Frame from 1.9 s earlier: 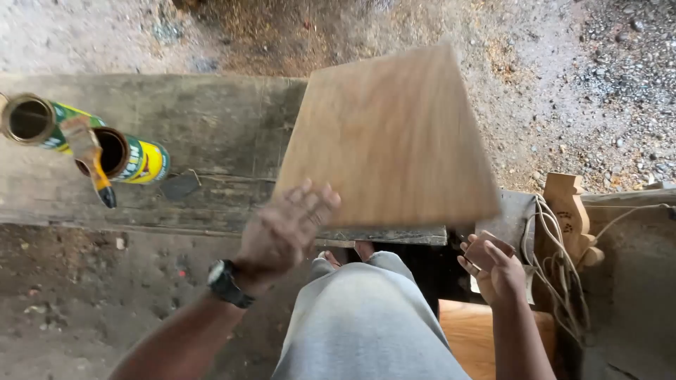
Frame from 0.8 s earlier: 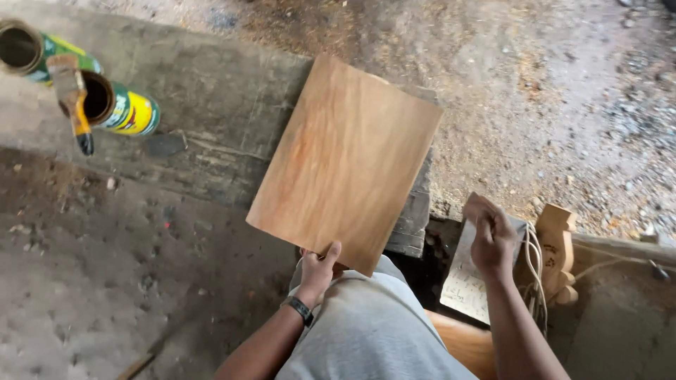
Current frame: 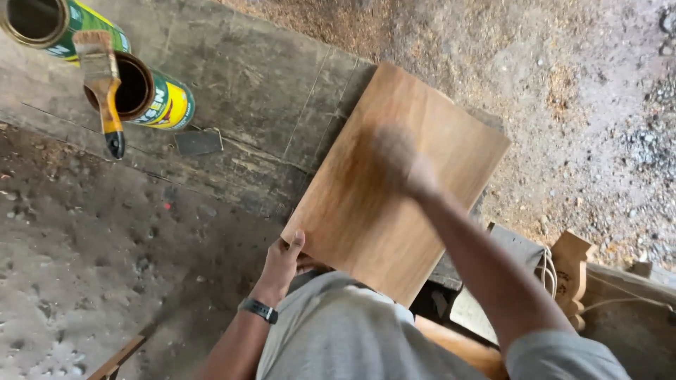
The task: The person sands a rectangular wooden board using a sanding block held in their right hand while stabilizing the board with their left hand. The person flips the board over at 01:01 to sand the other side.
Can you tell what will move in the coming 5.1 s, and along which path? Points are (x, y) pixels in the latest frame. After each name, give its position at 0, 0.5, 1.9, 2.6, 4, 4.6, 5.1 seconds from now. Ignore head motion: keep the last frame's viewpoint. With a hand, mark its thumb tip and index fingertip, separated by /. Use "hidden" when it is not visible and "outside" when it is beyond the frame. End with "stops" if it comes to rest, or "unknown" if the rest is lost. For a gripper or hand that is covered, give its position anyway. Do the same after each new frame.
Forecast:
small brown sanding block: (387, 142) (398, 121) (389, 127) (347, 200) (366, 184) (365, 169) (361, 169)
left hand: (304, 231)/(307, 244) (302, 234)/(301, 249) (301, 230)/(289, 249) stops
right hand: (374, 179)/(364, 150) (392, 139)/(383, 120) (379, 140)/(371, 122) (346, 220)/(331, 210) (369, 179)/(353, 172) (371, 188)/(354, 182) (365, 189)/(351, 186)

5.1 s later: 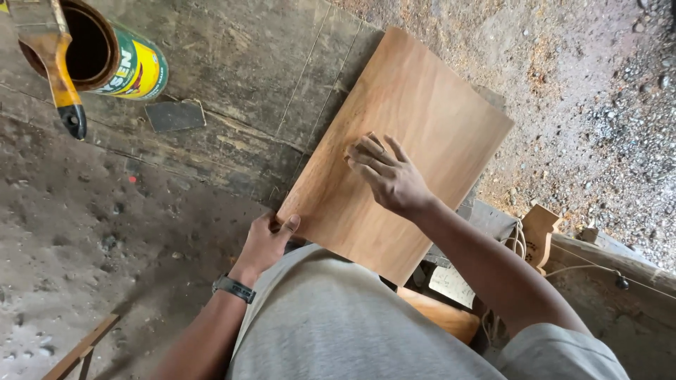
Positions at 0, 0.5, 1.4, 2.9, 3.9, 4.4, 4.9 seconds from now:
small brown sanding block: (363, 150) (380, 118) (393, 99) (329, 182) (325, 192) (383, 124) (391, 147)
left hand: (296, 212)/(287, 231) (298, 213)/(284, 234) (299, 213)/(284, 232) (295, 210)/(282, 232) (282, 209)/(295, 225) (277, 211)/(289, 225) (276, 215)/(282, 232)
right hand: (368, 172)/(353, 168) (379, 134)/(367, 131) (388, 112)/(380, 107) (331, 216)/(312, 191) (333, 217)/(313, 194) (374, 147)/(368, 127) (379, 171)/(375, 145)

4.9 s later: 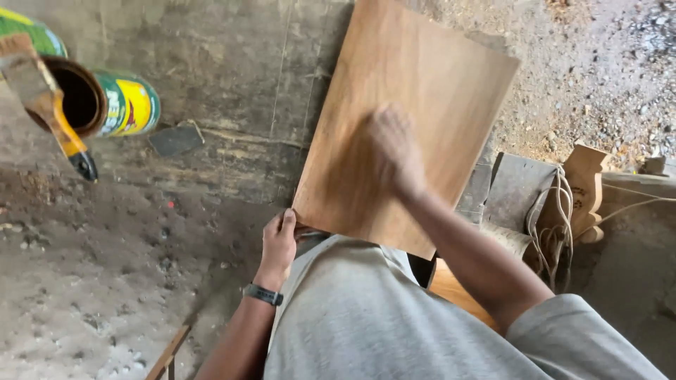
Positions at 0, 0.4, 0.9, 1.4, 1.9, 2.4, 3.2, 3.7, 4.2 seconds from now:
small brown sanding block: (386, 119) (398, 106) (355, 181) (360, 208) (378, 168) (355, 232) (395, 171) (379, 181) (376, 205)
left hand: (289, 211)/(299, 226) (315, 216)/(303, 224) (314, 213)/(300, 223) (314, 215)/(302, 222) (314, 214)/(303, 221) (350, 262)/(330, 220) (339, 167)/(339, 131) (337, 168)/(338, 132) (333, 171)/(337, 134)
right hand: (379, 147)/(369, 122) (386, 128)/(376, 105) (357, 188)/(344, 169) (354, 241)/(343, 226) (383, 181)/(365, 172) (370, 234)/(355, 231) (389, 190)/(382, 169) (369, 206)/(364, 180) (368, 228)/(361, 204)

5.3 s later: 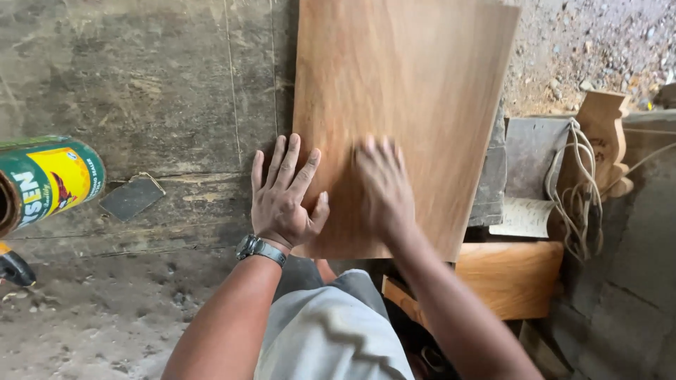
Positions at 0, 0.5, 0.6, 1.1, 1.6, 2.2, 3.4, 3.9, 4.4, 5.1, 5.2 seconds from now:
small brown sanding block: (374, 151) (375, 90) (375, 82) (372, 68) (353, 39) (358, 61) (345, 75) outside outside outside (340, 40)
right hand: (368, 183)/(356, 153) (370, 122)/(357, 91) (368, 115)/(356, 82) (364, 97)/(349, 64) (342, 81)/(327, 45) (358, 97)/(340, 69) (342, 121)/(324, 85) (336, 42)/(319, 2) (322, 53)/(311, 3) (330, 34)/outside (330, 86)/(315, 49)

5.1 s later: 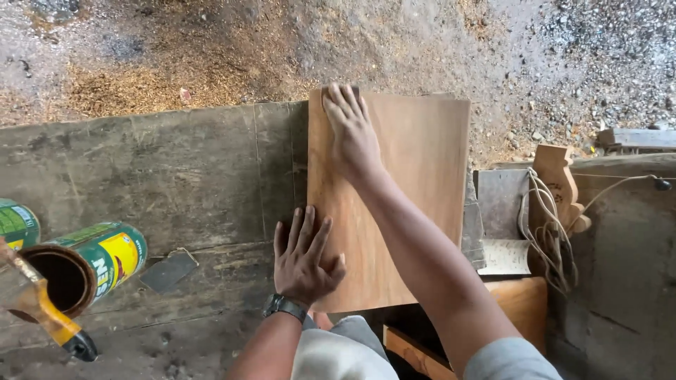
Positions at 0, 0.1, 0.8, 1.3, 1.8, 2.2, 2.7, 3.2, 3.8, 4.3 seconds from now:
small brown sanding block: (340, 96) (341, 135) (340, 100) (344, 139) (345, 120) (345, 109) (346, 122) (345, 145) (352, 116) (354, 117)
right hand: (332, 129)/(323, 97) (335, 168)/(322, 142) (316, 140)/(321, 97) (347, 170)/(327, 139) (351, 152)/(329, 117) (349, 142)/(331, 108) (353, 158)/(331, 117) (346, 184)/(331, 146) (345, 140)/(338, 112) (343, 141)/(340, 112)

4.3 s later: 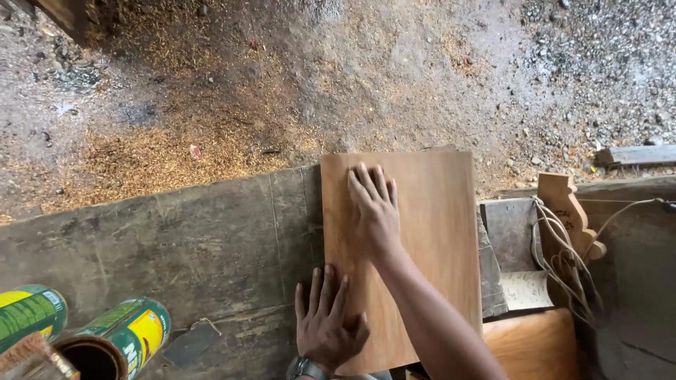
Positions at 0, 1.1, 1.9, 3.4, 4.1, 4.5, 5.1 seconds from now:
small brown sanding block: (365, 176) (373, 192) (368, 188) (371, 166) (358, 191) (345, 193) (337, 149)
right hand: (356, 199)/(351, 173) (367, 214)/(359, 188) (364, 211)/(355, 188) (368, 180)/(357, 161) (356, 223)/(344, 193) (350, 226)/(331, 195) (336, 173)/(321, 149)

